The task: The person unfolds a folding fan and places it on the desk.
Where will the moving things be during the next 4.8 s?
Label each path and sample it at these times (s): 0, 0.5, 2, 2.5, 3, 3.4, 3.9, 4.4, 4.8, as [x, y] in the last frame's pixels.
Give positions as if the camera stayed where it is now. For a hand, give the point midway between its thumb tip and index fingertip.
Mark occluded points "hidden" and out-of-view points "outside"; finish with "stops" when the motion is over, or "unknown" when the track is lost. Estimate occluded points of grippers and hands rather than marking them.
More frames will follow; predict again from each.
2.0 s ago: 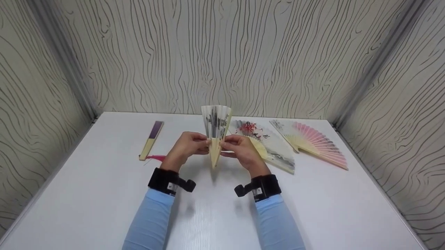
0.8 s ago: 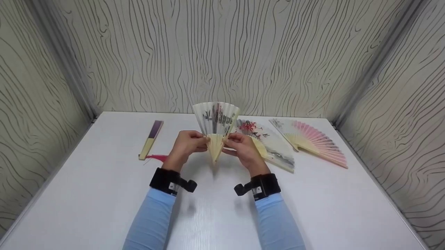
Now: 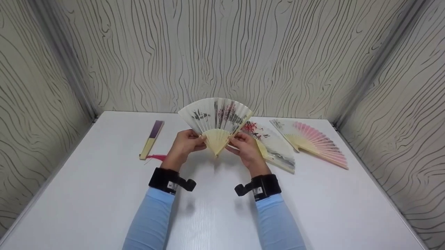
white folding fan with butterflies and flowers: [216, 126] [217, 122] [213, 107] [198, 102] [194, 102] [198, 111] [198, 131] [200, 138] [201, 139]
left hand: [210, 143] [208, 141] [199, 129] [182, 125] [177, 121] [180, 122] [181, 135] [184, 144] [186, 145]
right hand: [235, 143] [237, 141] [242, 134] [236, 134] [235, 138] [233, 156] [228, 170] [231, 177] [233, 179]

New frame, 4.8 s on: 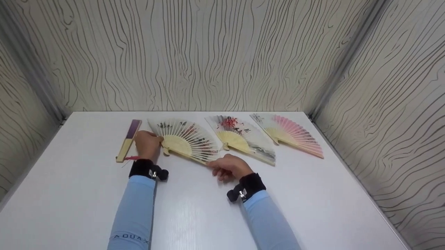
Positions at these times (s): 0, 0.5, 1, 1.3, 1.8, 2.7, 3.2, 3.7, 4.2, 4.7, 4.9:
purple folding fan with red tassel: [129, 140] [129, 140] [129, 140] [129, 140] [129, 140] [129, 140] [129, 140] [130, 140] [134, 146] [137, 132] [149, 123]
left hand: [166, 144] [163, 145] [163, 146] [165, 146] [163, 140] [163, 136] [132, 124] [135, 153] [136, 163] [145, 147] [155, 134]
right hand: [216, 176] [217, 176] [217, 176] [218, 177] [218, 177] [219, 172] [195, 137] [148, 149] [139, 154] [147, 137] [158, 129]

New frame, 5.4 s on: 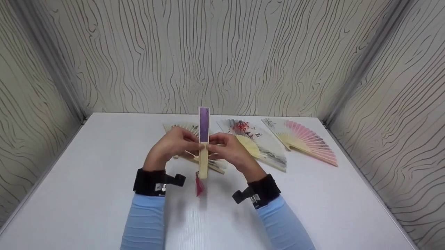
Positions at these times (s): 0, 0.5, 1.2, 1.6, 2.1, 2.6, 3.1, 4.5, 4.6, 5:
purple folding fan with red tassel: [204, 142] [210, 149] [211, 148] [212, 147] [214, 145] [214, 139] [213, 129] [212, 106] [210, 105] [194, 100]
left hand: [207, 153] [214, 160] [215, 157] [216, 157] [218, 154] [213, 151] [204, 145] [204, 133] [203, 132] [185, 124]
right hand: [210, 151] [218, 159] [218, 157] [220, 156] [222, 154] [224, 152] [231, 144] [244, 135] stops

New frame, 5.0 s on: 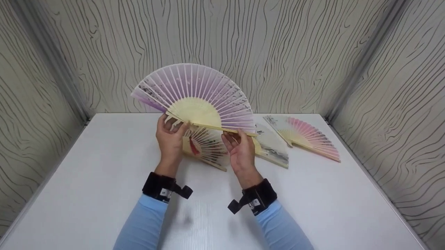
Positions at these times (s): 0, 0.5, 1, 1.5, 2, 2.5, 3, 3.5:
purple folding fan with red tassel: [195, 98] [167, 97] [142, 104] [132, 129] [138, 138] stops
left hand: [186, 123] [154, 116] [127, 117] [115, 136] [122, 149] [123, 153] stops
right hand: [243, 134] [222, 142] [182, 154] [163, 168] [164, 176] [165, 181] stops

